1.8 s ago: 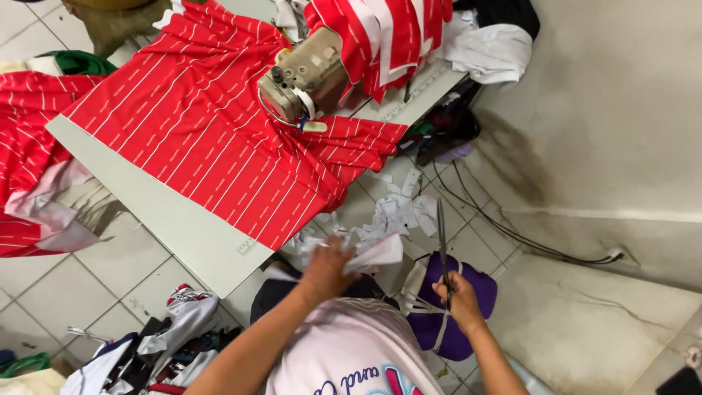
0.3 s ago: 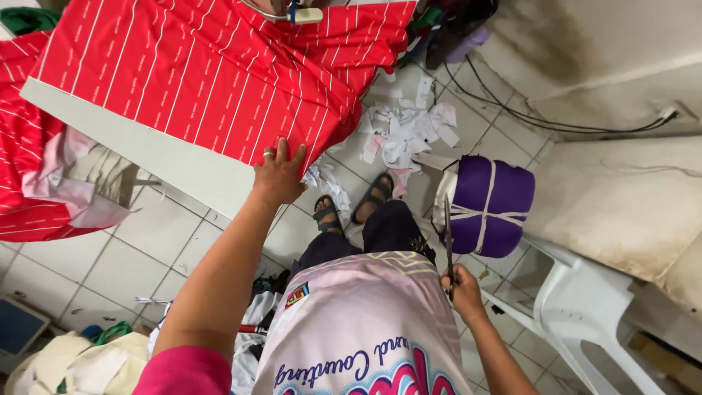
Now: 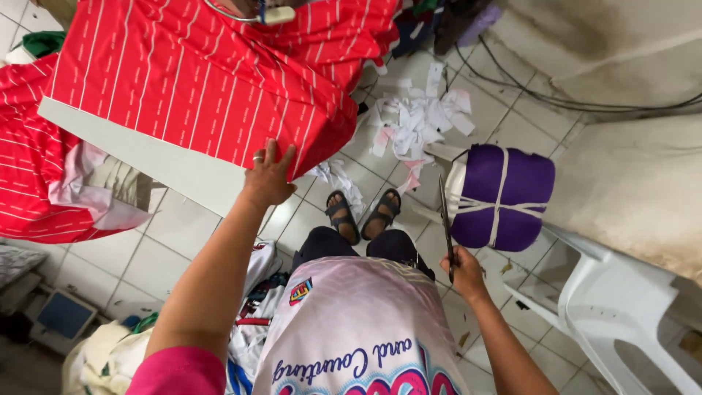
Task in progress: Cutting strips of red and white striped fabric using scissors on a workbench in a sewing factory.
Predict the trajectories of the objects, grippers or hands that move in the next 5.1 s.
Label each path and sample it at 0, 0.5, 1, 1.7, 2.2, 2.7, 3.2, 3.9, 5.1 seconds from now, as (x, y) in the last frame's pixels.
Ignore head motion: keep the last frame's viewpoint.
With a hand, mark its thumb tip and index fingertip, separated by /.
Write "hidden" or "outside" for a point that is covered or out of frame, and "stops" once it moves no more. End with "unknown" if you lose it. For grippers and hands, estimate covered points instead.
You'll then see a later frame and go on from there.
large black scissors: (448, 233) (484, 244) (481, 260) (425, 292) (449, 279) (519, 192) (533, 180) (548, 178) (515, 160)
left hand: (296, 192)/(294, 149) (310, 187)/(295, 142) (311, 191)/(294, 146) (305, 194)/(291, 144) (308, 193)/(293, 143) (326, 190)/(297, 138) (340, 173)/(298, 137) (340, 169)/(299, 136) (327, 148)/(292, 138)
right hand: (443, 265)/(445, 262) (476, 272)/(478, 271) (469, 289)/(471, 288) (411, 319)/(416, 320) (437, 309)/(439, 308) (510, 224)/(514, 222) (529, 209)/(529, 207) (547, 213)/(553, 213) (511, 196)/(514, 194)

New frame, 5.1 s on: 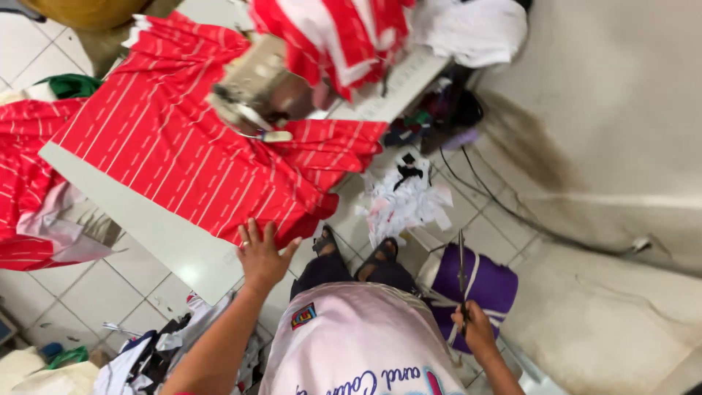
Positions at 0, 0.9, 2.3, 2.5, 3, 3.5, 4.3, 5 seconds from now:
large black scissors: (462, 283) (296, 215) (291, 168) (315, 167) (318, 165) (314, 160) (309, 152) (304, 154)
red fabric panel with thin white stripes: (197, 143) (205, 155) (201, 154) (202, 147) (193, 138) (191, 135) (184, 138) (180, 146)
left hand: (298, 240)/(269, 221) (218, 233)/(175, 202) (191, 72)/(156, 44) (201, 46)/(174, 21) (144, 88)/(104, 73) (113, 87)/(71, 81) (117, 138)/(73, 128) (215, 268)/(172, 251)
right hand: (453, 316)/(456, 314) (311, 241)/(309, 227) (321, 182)/(311, 172) (342, 184)/(345, 185) (355, 186)/(365, 192) (349, 181)/(358, 179) (336, 171)/(333, 165) (328, 178)/(332, 172)

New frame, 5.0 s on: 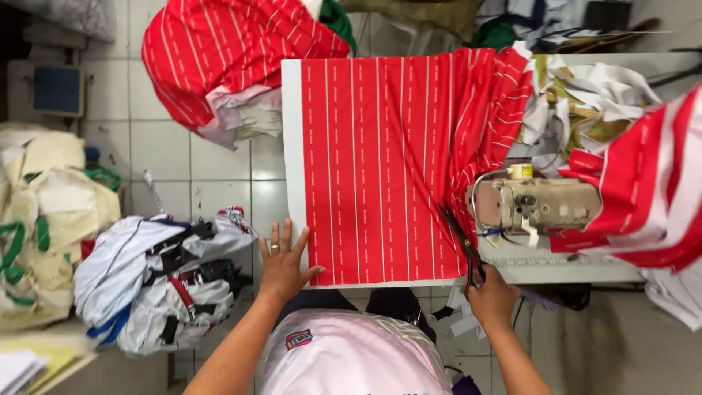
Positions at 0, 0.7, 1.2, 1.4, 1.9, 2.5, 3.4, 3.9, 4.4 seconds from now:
large black scissors: (465, 244) (333, 343) (315, 334) (311, 322) (306, 307) (302, 269) (301, 210) (302, 186) (320, 285)
red fabric panel with thin white stripes: (395, 165) (379, 173) (377, 193) (372, 198) (374, 200) (375, 182) (376, 160) (376, 156) (371, 168)
left hand: (323, 268)/(307, 227) (284, 311)/(289, 281) (288, 319)/(289, 287) (288, 321)/(291, 288) (283, 322)/(291, 289) (279, 320)/(289, 291) (268, 306)/(291, 285) (264, 294)/(290, 287) (278, 304)/(292, 270)
right hand: (471, 282)/(475, 278) (330, 375)/(340, 387) (314, 357)/(316, 371) (302, 338)/(308, 347) (293, 330)/(300, 345) (283, 293)/(299, 307) (286, 231)/(298, 247) (287, 206)/(300, 222) (314, 311)/(323, 326)

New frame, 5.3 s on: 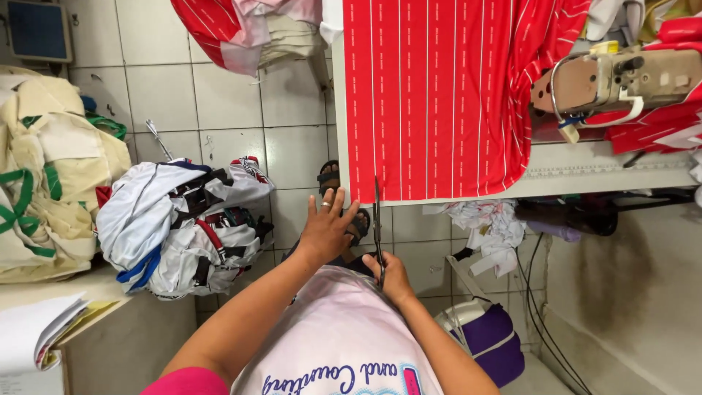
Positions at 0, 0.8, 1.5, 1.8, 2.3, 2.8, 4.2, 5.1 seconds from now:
large black scissors: (377, 230) (379, 181) (379, 121) (379, 95) (377, 61) (412, 230) (402, 202) (406, 129)
red fabric panel with thin white stripes: (444, 99) (445, 75) (449, 59) (447, 56) (447, 54) (444, 63) (448, 82) (450, 62)
left hand: (350, 238)/(358, 202) (348, 237)/(359, 204) (346, 227)/(360, 202) (347, 214)/(358, 204) (348, 209)/(357, 206) (361, 218)/(373, 190) (368, 233)/(380, 199) (366, 226)/(381, 199)
right hand: (364, 255)/(373, 267) (359, 205)/(374, 218) (360, 144)/(375, 161) (361, 116)/(374, 136) (359, 85)/(375, 105) (413, 255)/(421, 270) (384, 226)/(396, 241) (389, 150)/(400, 170)

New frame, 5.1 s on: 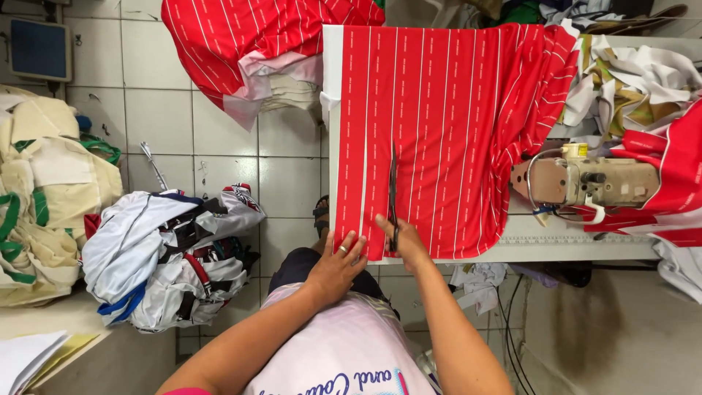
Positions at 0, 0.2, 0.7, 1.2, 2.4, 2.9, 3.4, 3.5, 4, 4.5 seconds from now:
large black scissors: (393, 197) (392, 186) (393, 163) (397, 142) (416, 319) (403, 286) (406, 265) (407, 267) (414, 232) (417, 198)
red fabric panel with thin white stripes: (437, 140) (436, 137) (433, 139) (436, 138) (430, 158) (427, 165) (431, 158) (431, 159) (432, 148) (433, 146)
left hand: (350, 286)/(366, 260) (349, 278)/(364, 259) (348, 263)/(359, 259) (348, 267)/(360, 259) (371, 289)/(386, 258) (368, 293)/(386, 259) (370, 294)/(388, 260) (370, 293)/(387, 259) (367, 289)/(386, 258) (367, 285)/(384, 260)
right hand: (375, 217)/(385, 235) (374, 208)/(388, 223) (374, 182)/(387, 197) (383, 162)/(394, 181) (421, 339)/(417, 355) (390, 309)/(396, 319) (387, 291)/(397, 303) (388, 291)/(399, 304) (395, 252)/(405, 268) (396, 218)/(408, 235)

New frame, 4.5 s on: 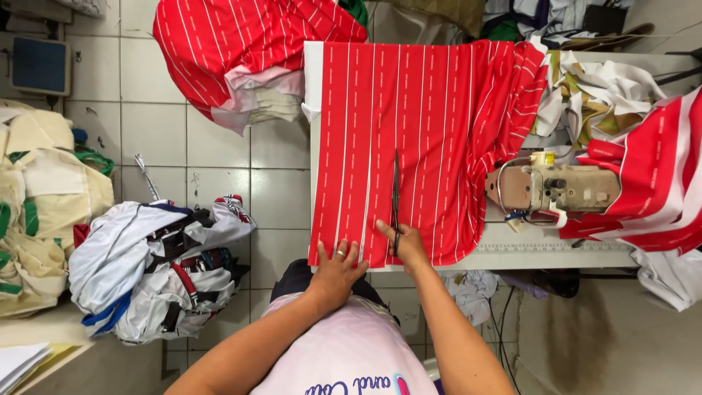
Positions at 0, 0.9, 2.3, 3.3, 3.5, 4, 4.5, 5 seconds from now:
large black scissors: (396, 202) (399, 152) (406, 285) (414, 224) (416, 209) (421, 175) (422, 152) (460, 220)
red fabric panel with thin white stripes: (411, 151) (409, 148) (410, 166) (406, 152) stops
left hand: (347, 288)/(365, 263) (348, 272)/(363, 263) (371, 299)/(388, 267) (370, 294)/(386, 268) (368, 291)/(384, 267) (371, 277)/(385, 268) (370, 272)/(385, 267) (376, 271)/(396, 259)
right hand: (376, 221)/(388, 238) (381, 170)/(395, 187) (389, 307)/(398, 319) (395, 242)/(408, 257) (398, 227)/(408, 244) (402, 193)/(412, 210) (404, 166)/(414, 185) (446, 246)/(460, 239)

